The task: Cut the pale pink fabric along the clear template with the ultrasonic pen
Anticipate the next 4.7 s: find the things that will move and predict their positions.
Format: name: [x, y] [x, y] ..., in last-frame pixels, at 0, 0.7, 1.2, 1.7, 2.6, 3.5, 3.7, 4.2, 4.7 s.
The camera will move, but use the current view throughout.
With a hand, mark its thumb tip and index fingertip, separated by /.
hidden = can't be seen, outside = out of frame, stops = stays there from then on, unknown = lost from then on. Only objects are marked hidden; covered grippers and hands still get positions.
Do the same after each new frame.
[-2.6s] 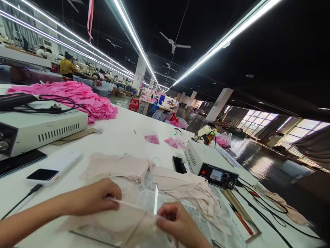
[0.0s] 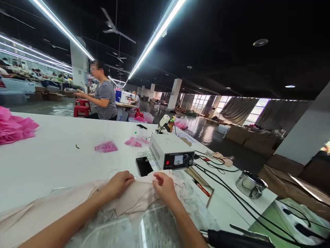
pale pink fabric piece: [137, 196] outside outside [141, 247] [146, 244] outside outside stops
black ultrasonic cutting pen: [238, 240] [238, 240] [238, 240] [238, 240] [238, 240] [238, 240] [238, 240] [247, 243] [222, 216]
right hand: [149, 180]/[151, 173] [168, 241]/[155, 230] [170, 247]/[169, 240] [176, 247]/[170, 243] [181, 247]/[175, 240] outside/[173, 241] outside [246, 243]/[237, 229] [225, 224]/[217, 218]

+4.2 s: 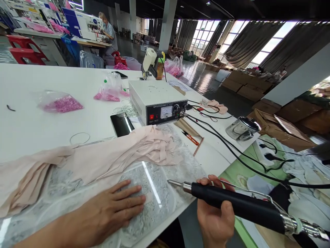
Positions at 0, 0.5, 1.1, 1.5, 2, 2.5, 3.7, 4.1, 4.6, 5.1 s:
pale pink fabric piece: [106, 224] [106, 224] [106, 224] [106, 224] [106, 224] [106, 224] [106, 224] [106, 224] [97, 241] [95, 238]
black ultrasonic cutting pen: [235, 204] [222, 202] [215, 199] [212, 197] [211, 197] [212, 203] [194, 205] [197, 214] [205, 216] [212, 210]
left hand: [128, 216]/[146, 208] [128, 217]/[147, 210] [127, 216]/[146, 210] [128, 216]/[147, 209] [128, 216]/[147, 211] [123, 217]/[142, 214] [117, 217]/[140, 214] [118, 217]/[138, 213] [119, 219]/[139, 213] [121, 215]/[136, 202]
right hand: [229, 195]/[222, 181] [214, 197]/[204, 187] [203, 195]/[196, 187] [202, 193]/[194, 183] [200, 193]/[192, 186] [198, 197]/[191, 188] [182, 201]/[176, 192] [182, 212]/[174, 201] [191, 210]/[184, 197] [191, 201]/[188, 190]

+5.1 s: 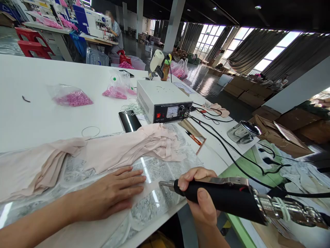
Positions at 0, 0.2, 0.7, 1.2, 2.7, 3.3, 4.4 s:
black ultrasonic cutting pen: [219, 196] [219, 194] [216, 190] [214, 186] [209, 208] [203, 211] [201, 204]
left hand: [131, 202]/[144, 192] [131, 203]/[148, 189] [130, 206]/[153, 194] [131, 207]/[158, 199] [134, 205]/[159, 196] stops
right hand: [200, 188]/[197, 180] [199, 185]/[196, 177] [198, 182]/[195, 175] [198, 178]/[194, 173] [198, 208]/[190, 191] [199, 219]/[189, 198] [190, 206]/[183, 194]

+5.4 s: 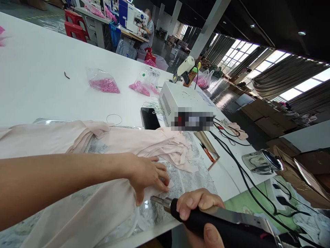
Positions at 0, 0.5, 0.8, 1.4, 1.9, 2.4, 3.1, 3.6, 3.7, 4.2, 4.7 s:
pale pink fabric piece: [111, 207] [111, 207] [111, 207] [111, 207] [135, 186] [140, 200] [139, 202] [143, 203] [143, 203] [148, 204] [143, 203]
black ultrasonic cutting pen: [222, 225] [218, 227] [217, 228] [232, 235] [248, 220] [246, 218] [243, 215] [228, 202] [226, 200] [222, 193] [210, 185]
left hand: [140, 195]/[167, 201] [143, 200]/[166, 200] [143, 200]/[167, 201] [140, 201]/[167, 198] [135, 219]/[148, 200] [133, 222]/[146, 200] [141, 172]/[137, 177] [143, 174]/[140, 178] [143, 176]/[141, 179] [141, 177]/[143, 177] [134, 195]/[146, 185]
right hand: [211, 225]/[203, 208] [208, 230]/[199, 211] [208, 228]/[197, 210] [225, 235]/[212, 214] [233, 210]/[226, 196] unknown

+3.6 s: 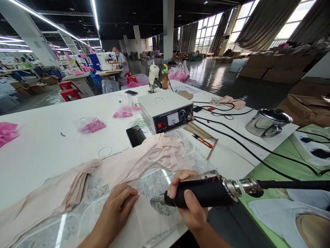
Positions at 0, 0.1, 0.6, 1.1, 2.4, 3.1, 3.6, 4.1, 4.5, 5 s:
black ultrasonic cutting pen: [200, 193] [197, 192] [189, 187] [178, 183] [177, 189] [171, 189] [164, 191] [172, 192] [171, 190] hidden
left hand: [135, 193]/[136, 197] [135, 195]/[137, 199] [133, 197]/[137, 196] [132, 217]/[143, 202] [132, 216]/[143, 203] [134, 216]/[144, 201] [133, 216]/[145, 202] [133, 214]/[143, 204] [133, 214]/[144, 202] [136, 222]/[144, 203]
right hand: [188, 190]/[181, 181] [187, 189]/[180, 180] [180, 182]/[174, 176] [169, 179]/[164, 175] [168, 188]/[162, 179] [162, 185]/[159, 176] [156, 187]/[153, 177] [156, 190]/[159, 182] [158, 189]/[158, 180] unknown

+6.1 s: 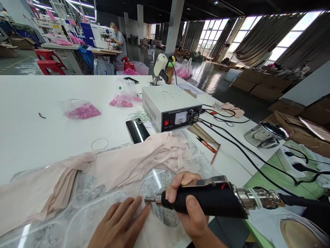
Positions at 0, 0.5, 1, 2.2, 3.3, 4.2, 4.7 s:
pale pink fabric piece: [150, 229] [150, 229] [150, 229] [150, 232] [158, 247] [160, 244] [159, 244]
black ultrasonic cutting pen: [204, 200] [206, 203] [216, 204] [246, 223] outside [241, 241] [239, 239]
left hand: [136, 225]/[149, 208] [135, 226]/[149, 209] [132, 223]/[149, 210] [132, 228]/[148, 213] [150, 242]/[161, 227] [150, 244]/[163, 230] [148, 244]/[160, 229]
right hand: [190, 195]/[184, 186] [190, 200]/[186, 187] [203, 200]/[195, 189] [229, 221]/[216, 207] outside/[232, 230] [215, 241]/[206, 216] [215, 240]/[205, 214]

